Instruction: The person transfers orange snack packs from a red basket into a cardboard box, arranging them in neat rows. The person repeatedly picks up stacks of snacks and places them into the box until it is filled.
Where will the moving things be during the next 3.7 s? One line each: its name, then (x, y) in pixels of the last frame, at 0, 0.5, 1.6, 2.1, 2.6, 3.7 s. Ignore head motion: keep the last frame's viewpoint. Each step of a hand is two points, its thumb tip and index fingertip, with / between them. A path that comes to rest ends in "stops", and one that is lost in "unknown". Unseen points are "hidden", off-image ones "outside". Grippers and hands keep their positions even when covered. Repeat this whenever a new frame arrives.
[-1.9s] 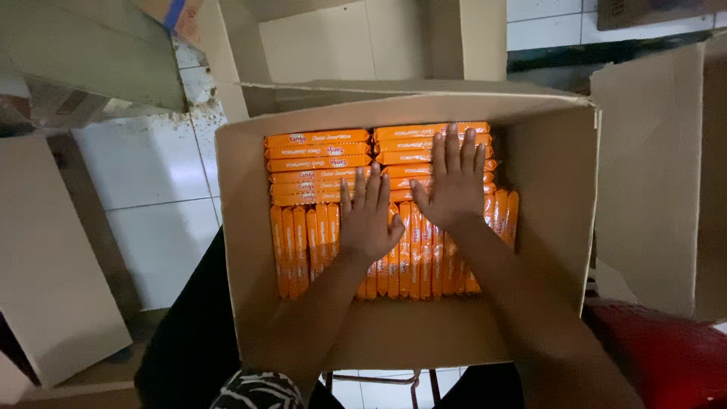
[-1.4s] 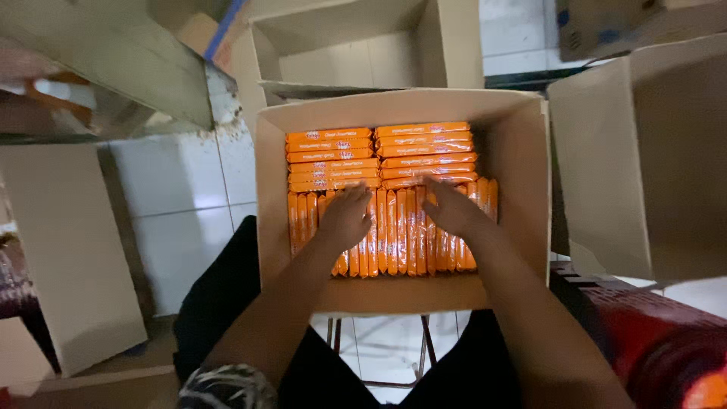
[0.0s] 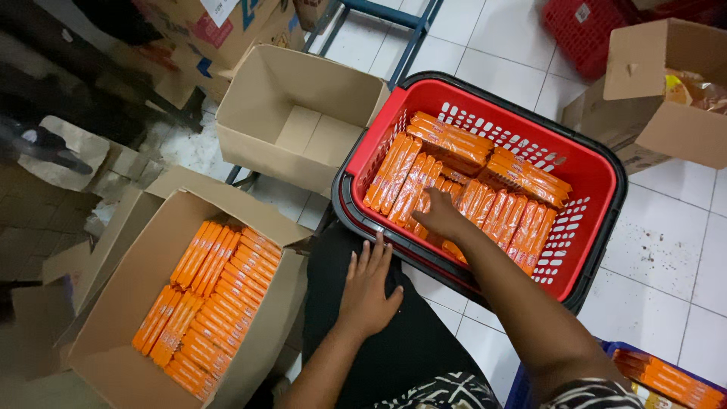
stack of orange Tango wafer packs: (415, 191) (418, 192) (291, 276) (234, 306) (181, 352) outside
left hand: (400, 291)/(390, 249) (391, 284)/(389, 245) outside (225, 378)/(220, 357) (227, 390)/(228, 365) outside
right hand: (413, 219)/(425, 197) (398, 200)/(427, 184) (323, 234)/(307, 249) (280, 272)/(284, 235) (233, 332)/(227, 293) (282, 359)/(273, 353)

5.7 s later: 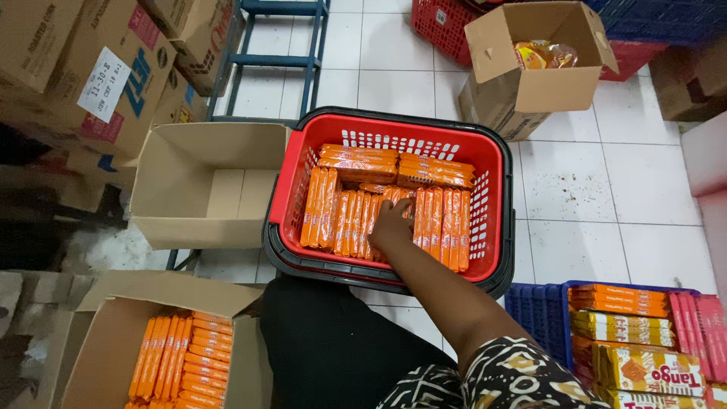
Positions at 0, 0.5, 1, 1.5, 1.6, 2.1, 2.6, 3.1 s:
stack of orange Tango wafer packs: (396, 216) (355, 194) (291, 273) outside outside outside outside outside
right hand: (370, 242)/(392, 215) (358, 233)/(364, 199) (278, 258)/(258, 256) outside outside outside outside outside

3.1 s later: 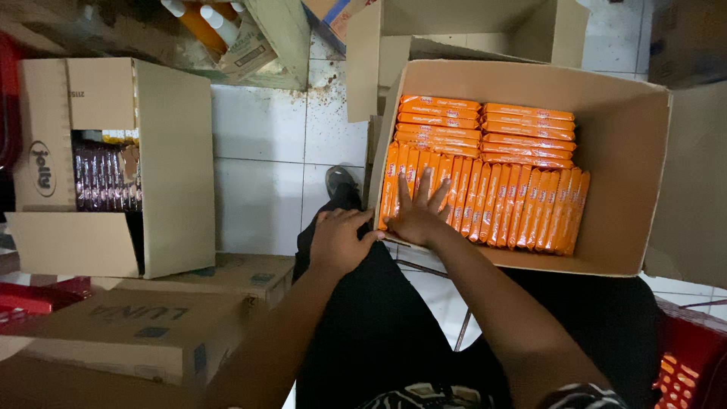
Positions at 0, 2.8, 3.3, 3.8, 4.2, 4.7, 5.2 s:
stack of orange Tango wafer packs: hidden outside outside outside (654, 310) (511, 197) (467, 202)
right hand: (384, 222)/(404, 182) outside outside outside (705, 353)/(655, 323) (499, 224)/(546, 188) (444, 235)/(465, 196)

